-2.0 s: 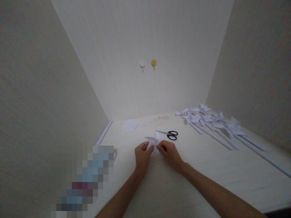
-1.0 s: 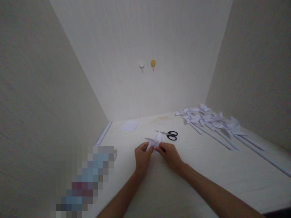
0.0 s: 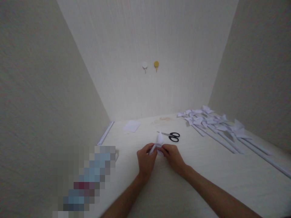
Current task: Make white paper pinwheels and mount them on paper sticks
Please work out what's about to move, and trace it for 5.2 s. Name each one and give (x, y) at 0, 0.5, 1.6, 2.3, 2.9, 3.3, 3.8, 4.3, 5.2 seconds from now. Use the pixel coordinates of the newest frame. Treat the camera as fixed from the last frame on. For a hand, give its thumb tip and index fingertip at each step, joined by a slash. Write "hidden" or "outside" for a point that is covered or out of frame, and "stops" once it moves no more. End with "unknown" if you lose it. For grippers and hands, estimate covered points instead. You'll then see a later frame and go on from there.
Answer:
left hand: (156, 149)/(157, 145) (155, 148)/(156, 145) (156, 148)/(155, 143) (155, 148)/(155, 143) (155, 147)/(155, 143) (155, 147)/(154, 143) (155, 147)/(154, 143) (155, 147)/(155, 143) (154, 144)/(150, 141)
right hand: (159, 147)/(162, 155) (158, 150)/(159, 153) (160, 148)/(161, 152) (160, 147)/(158, 149) (160, 148)/(158, 152) (160, 149)/(160, 154) (161, 148)/(159, 152) (161, 147)/(160, 150) (161, 147)/(158, 148)

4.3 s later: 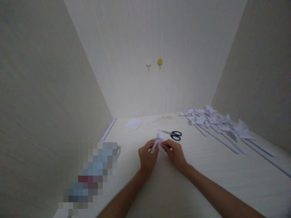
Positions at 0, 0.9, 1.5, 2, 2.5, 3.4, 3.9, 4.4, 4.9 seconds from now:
left hand: (157, 145)/(156, 141) (155, 142)/(151, 138) (157, 143)/(154, 139) (157, 144)/(156, 140) (156, 144)/(155, 140) (158, 143)/(155, 139) (155, 142)/(150, 137) (157, 142)/(153, 138) (157, 143)/(156, 139)

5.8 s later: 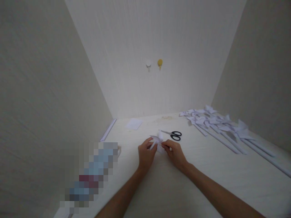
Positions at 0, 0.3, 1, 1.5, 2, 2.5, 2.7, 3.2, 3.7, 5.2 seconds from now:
right hand: (163, 146)/(161, 148) (163, 146)/(160, 148) (164, 145)/(160, 146) (163, 146)/(160, 148) (163, 146)/(161, 148) (162, 147)/(160, 147) (162, 148)/(157, 143) (162, 148)/(158, 146) (163, 147)/(159, 146) (165, 146)/(160, 143)

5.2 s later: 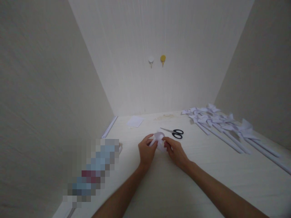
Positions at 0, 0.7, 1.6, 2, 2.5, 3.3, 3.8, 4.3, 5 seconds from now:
right hand: (167, 143)/(161, 140) (166, 144)/(162, 141) (165, 144)/(162, 146) (165, 144)/(163, 146) (165, 144)/(163, 146) (165, 143)/(162, 145) (165, 143)/(162, 145) stops

